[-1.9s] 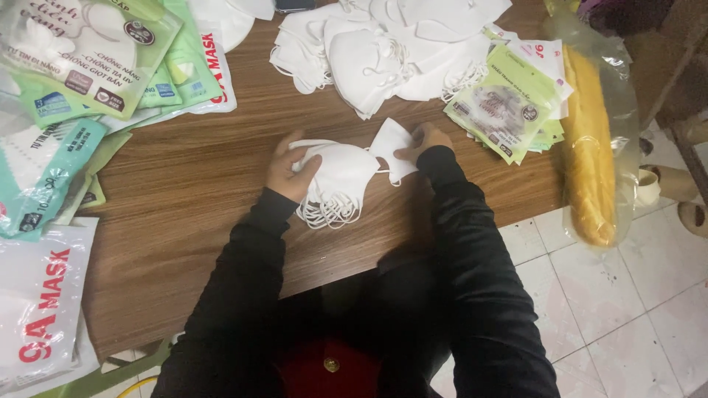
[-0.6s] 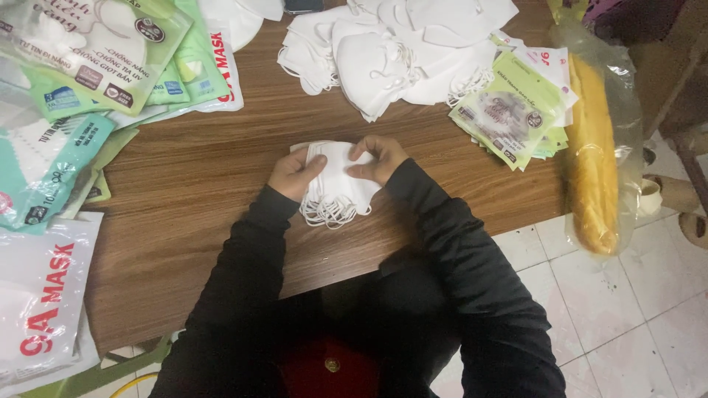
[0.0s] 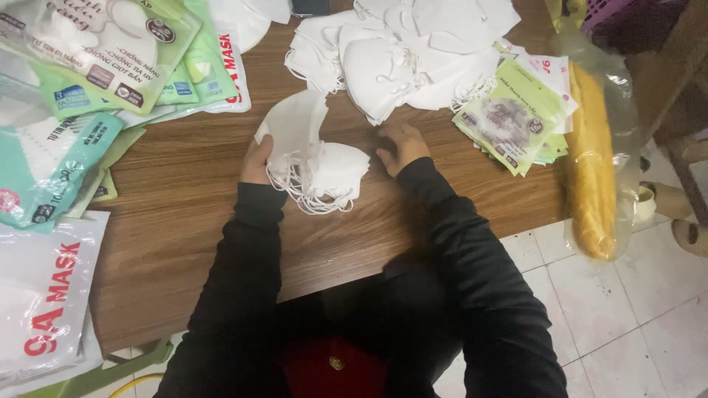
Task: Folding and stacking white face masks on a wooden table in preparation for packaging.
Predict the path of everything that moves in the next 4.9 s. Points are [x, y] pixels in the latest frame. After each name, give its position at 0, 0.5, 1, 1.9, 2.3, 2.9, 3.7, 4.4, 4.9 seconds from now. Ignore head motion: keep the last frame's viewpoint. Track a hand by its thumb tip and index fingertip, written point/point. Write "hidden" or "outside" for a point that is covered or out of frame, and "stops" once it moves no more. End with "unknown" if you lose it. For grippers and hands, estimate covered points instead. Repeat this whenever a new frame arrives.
thick stack of white masks: [315, 160] [321, 157] [320, 158] [331, 173] [332, 173] [331, 174] [333, 175] [333, 186] [324, 169]
small stack of white masks: [376, 75] [372, 67] [420, 61] [401, 162] [405, 167] [418, 167] stops
white folded mask: hidden hidden hidden hidden hidden [438, 164] [422, 183] [353, 186] [328, 156]
left hand: [273, 131]/[270, 120] [272, 135]/[269, 117] [276, 136]/[273, 119] [316, 164]/[314, 144] [320, 168]/[320, 147] [320, 167]/[319, 146] [322, 168]/[321, 150] [329, 167]/[333, 163] [303, 146]/[303, 144]
right hand: [378, 148]/[379, 132] [374, 108]/[372, 67] [432, 76]/[447, 42] [399, 157]/[414, 140] [404, 156]/[404, 139] [455, 138]/[454, 138] [410, 171]/[420, 157] [352, 168]/[352, 156] [402, 149]/[403, 129]

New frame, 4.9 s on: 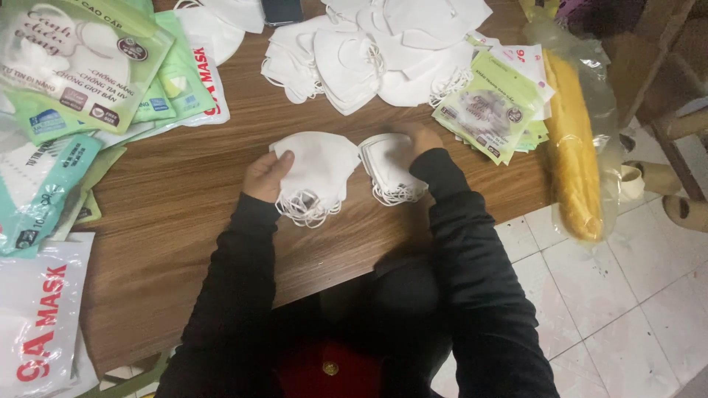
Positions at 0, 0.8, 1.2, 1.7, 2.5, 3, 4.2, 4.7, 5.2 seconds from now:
white folded mask: hidden hidden [396, 166] [349, 175] [333, 174] hidden hidden hidden hidden
white folded mask: hidden hidden hidden hidden hidden hidden hidden [396, 171] [357, 179]
left hand: [292, 153]/[291, 151] [297, 161]/[297, 160] [297, 161]/[298, 160] [301, 160]/[301, 159] [302, 162]/[304, 160] [297, 162]/[298, 160] stops
right hand: [391, 149]/[391, 128] [394, 162]/[398, 150] [404, 140]/[403, 138] [360, 151]/[360, 144] [391, 144]/[390, 134] [392, 167]/[398, 149] [390, 172]/[396, 155] [401, 158]/[404, 147] [363, 159]/[364, 141]

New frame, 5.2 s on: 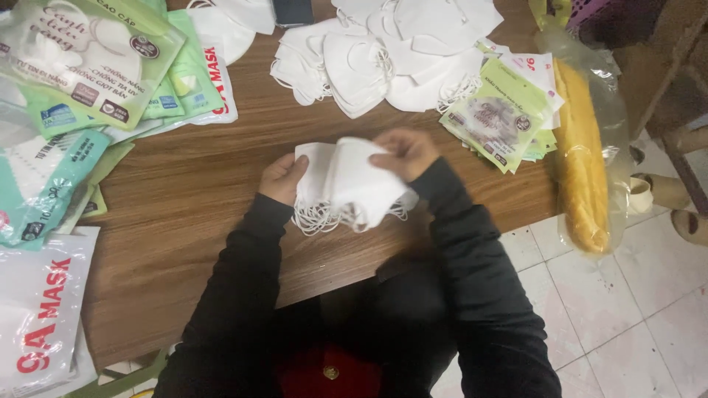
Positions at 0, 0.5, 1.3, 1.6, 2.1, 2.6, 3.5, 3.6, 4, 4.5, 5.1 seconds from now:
white folded mask: [364, 179] [340, 180] [335, 171] [334, 169] [340, 167] [334, 169] hidden hidden hidden hidden hidden
white folded mask: hidden hidden hidden hidden hidden hidden hidden [396, 173] [402, 131] [343, 184] [325, 162]
left hand: [303, 157]/[308, 156] [305, 159]/[315, 159] [299, 153]/[303, 150] [295, 152]/[301, 150] [297, 154]/[306, 151] [308, 158]/[311, 152] [304, 158]/[305, 151] [308, 161]/[305, 149] [313, 168]/[313, 144] [319, 165]/[320, 160] [292, 146]/[295, 144]
right hand: [371, 160]/[372, 142] [341, 164]/[342, 148] [368, 166]/[374, 151] [371, 162]/[372, 155] [377, 148]/[380, 143] [367, 155]/[368, 154] [391, 172]/[405, 153] [390, 171]/[402, 152] [426, 118]/[431, 114] [348, 167]/[352, 159] [391, 172]/[400, 154]

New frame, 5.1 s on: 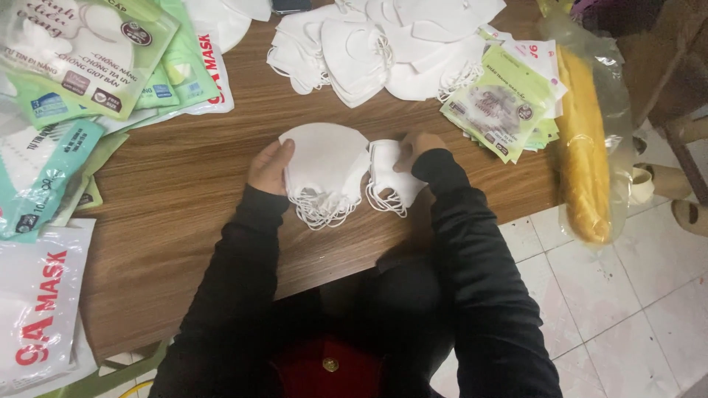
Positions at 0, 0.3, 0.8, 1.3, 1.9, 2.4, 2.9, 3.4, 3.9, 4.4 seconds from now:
thick stack of white masks: [326, 174] [331, 178] [333, 185] stops
white folded mask: hidden hidden hidden hidden [409, 120] [343, 180] [342, 175] hidden hidden hidden
left hand: [292, 140]/[295, 137] [305, 152]/[303, 150] [310, 155]/[311, 155] stops
right hand: [392, 166]/[401, 148] [394, 164]/[401, 148] [400, 161]/[401, 152] [395, 168]/[405, 153] [429, 111]/[437, 90] [347, 166]/[348, 152] [392, 145]/[390, 135] [391, 169]/[400, 154] [403, 159]/[403, 150] [405, 152]/[403, 147]

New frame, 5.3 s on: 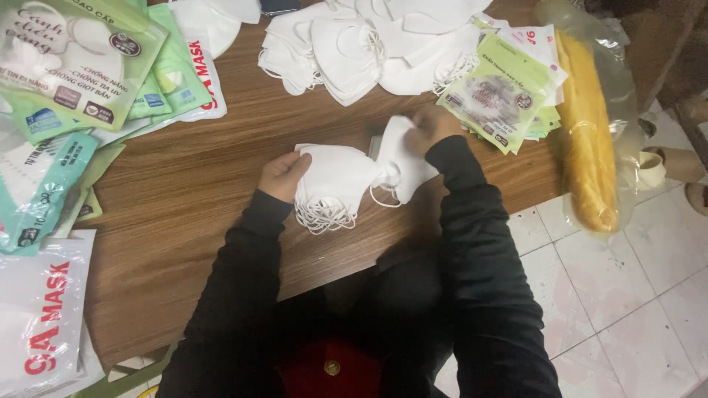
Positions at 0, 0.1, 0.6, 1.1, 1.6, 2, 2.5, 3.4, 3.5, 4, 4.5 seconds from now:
white folded mask: [403, 150] [397, 121] [344, 183] [342, 182] [344, 177] hidden hidden hidden hidden hidden hidden
white folded mask: hidden hidden hidden hidden hidden [397, 156] [362, 171] [343, 177] hidden hidden hidden
right hand: [411, 133]/[416, 124] [417, 114]/[426, 110] [341, 167]/[348, 158] [341, 161]/[343, 153] [398, 155]/[398, 143] [404, 135]/[405, 129] [369, 142]/[368, 134] [398, 147]/[400, 142] [400, 156]/[404, 144] [399, 154]/[400, 142] [402, 116]/[406, 111]

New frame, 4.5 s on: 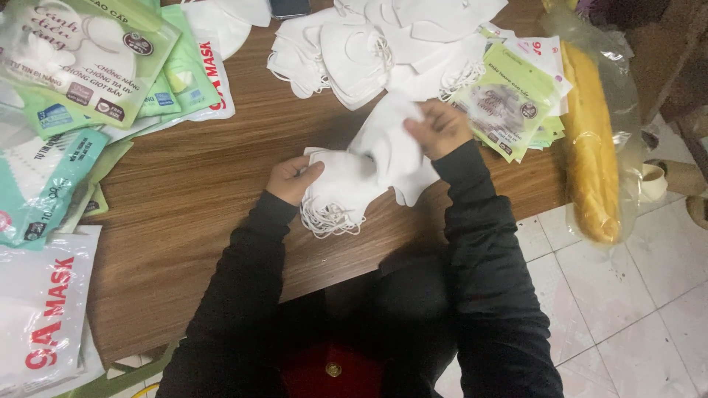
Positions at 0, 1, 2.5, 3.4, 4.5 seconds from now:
white folded mask: [389, 135] [346, 173] hidden hidden hidden
white folded mask: hidden [403, 171] [344, 171] [366, 145] [263, 137]
left hand: [322, 164]/[320, 162] [320, 161]/[321, 152] [305, 147]/[312, 145] [315, 158]/[308, 132] [234, 134]/[237, 120]
right hand: [409, 122]/[414, 118] [404, 159]/[411, 146] [357, 152]/[359, 144] [398, 135]/[398, 126] [334, 204]/[322, 178]

